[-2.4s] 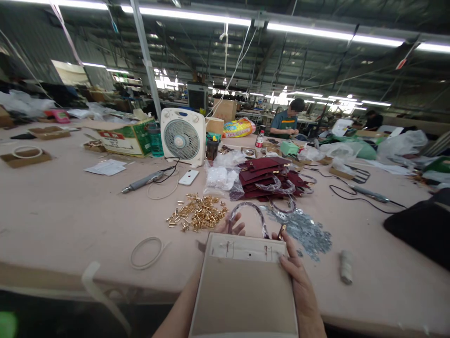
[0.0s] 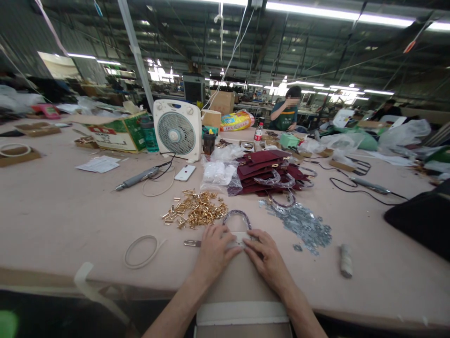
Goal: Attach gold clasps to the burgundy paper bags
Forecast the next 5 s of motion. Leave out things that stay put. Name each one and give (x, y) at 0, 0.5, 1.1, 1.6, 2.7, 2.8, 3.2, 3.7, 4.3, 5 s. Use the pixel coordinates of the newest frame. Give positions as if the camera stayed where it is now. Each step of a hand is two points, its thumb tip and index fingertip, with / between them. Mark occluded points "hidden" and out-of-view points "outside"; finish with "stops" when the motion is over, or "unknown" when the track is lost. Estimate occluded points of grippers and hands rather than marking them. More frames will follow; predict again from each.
burgundy bag panel with beige backing and handle: (241, 286) (239, 284) (243, 274) (246, 269) (244, 278) stops
small silver backing plate: hidden hidden hidden (278, 211) (279, 213) (281, 219) (275, 237) (274, 240) (266, 244) (265, 243)
left hand: (240, 249)/(237, 240) (240, 246)/(241, 238) (242, 247)/(243, 235) (243, 248)/(242, 234) (248, 250)/(257, 237) (258, 253)/(263, 241) (272, 252)/(268, 243) (271, 247)/(268, 245) (275, 253)/(265, 240) (269, 252)/(265, 241)
right hand: (248, 249)/(243, 241) (250, 250)/(245, 240) (253, 250)/(249, 238) (281, 214)/(276, 212) (281, 215)/(277, 214) (282, 221)/(278, 219) (278, 233)/(276, 230) (278, 237)/(276, 234) (271, 243)/(269, 243) (269, 241)/(266, 240)

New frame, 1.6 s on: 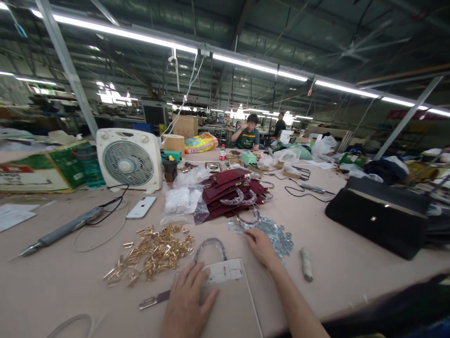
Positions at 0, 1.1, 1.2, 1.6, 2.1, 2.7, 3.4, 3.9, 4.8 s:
burgundy bag panel with beige backing and handle: (217, 315) (214, 330) (215, 330) (215, 330) (214, 329) (213, 331) (215, 330) (214, 320) (216, 334)
small silver backing plate: (244, 232) (246, 234) (247, 240) (244, 262) (243, 266) (237, 274) (236, 273) (235, 274) (237, 271)
left hand: (212, 288)/(210, 270) (217, 289)/(225, 269) (228, 288)/(232, 272) (242, 281)/(238, 272) (240, 276)/(237, 275) (245, 281)/(235, 270) (239, 283)/(235, 271) (230, 285)/(232, 269) (215, 296)/(208, 270)
right hand: (247, 235)/(243, 233) (246, 237)/(243, 235) (247, 244)/(245, 242) (245, 258)/(244, 254) (245, 263)/(244, 259) (240, 272)/(238, 272) (237, 270)/(236, 269) (240, 269)/(236, 271) (257, 242)/(258, 242)

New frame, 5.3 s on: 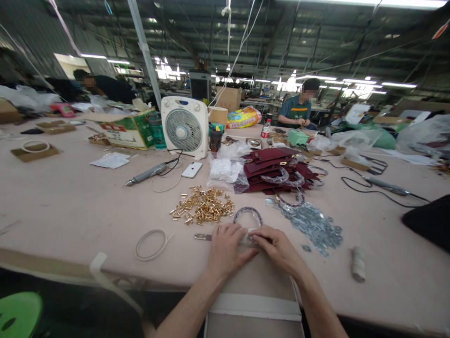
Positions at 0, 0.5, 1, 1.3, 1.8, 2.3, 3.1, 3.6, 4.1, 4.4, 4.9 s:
burgundy bag panel with beige backing and handle: (253, 280) (252, 280) (251, 278) (251, 280) (251, 279) (252, 279) (257, 264) (256, 264) (252, 278) (248, 281) (249, 282)
small silver backing plate: hidden hidden hidden hidden hidden hidden hidden (306, 221) (304, 215) (260, 220) (240, 226)
left hand: (256, 251)/(250, 232) (255, 249)/(249, 231) (256, 249)/(249, 232) (257, 251)/(250, 234) (255, 250)/(250, 232) (254, 249)/(250, 231) (253, 245)/(248, 228) (253, 245)/(248, 227) (244, 251)/(238, 229) (236, 251)/(233, 230) (229, 246)/(231, 239)
right hand: (254, 237)/(247, 235) (252, 236)/(245, 235) (255, 243)/(244, 240) (260, 249)/(246, 244) (254, 241)/(246, 240) (255, 239)/(245, 235) (318, 221)/(313, 218) (308, 221)/(303, 220) (303, 217)/(302, 212) (261, 219)/(260, 216) (241, 224)/(241, 224)

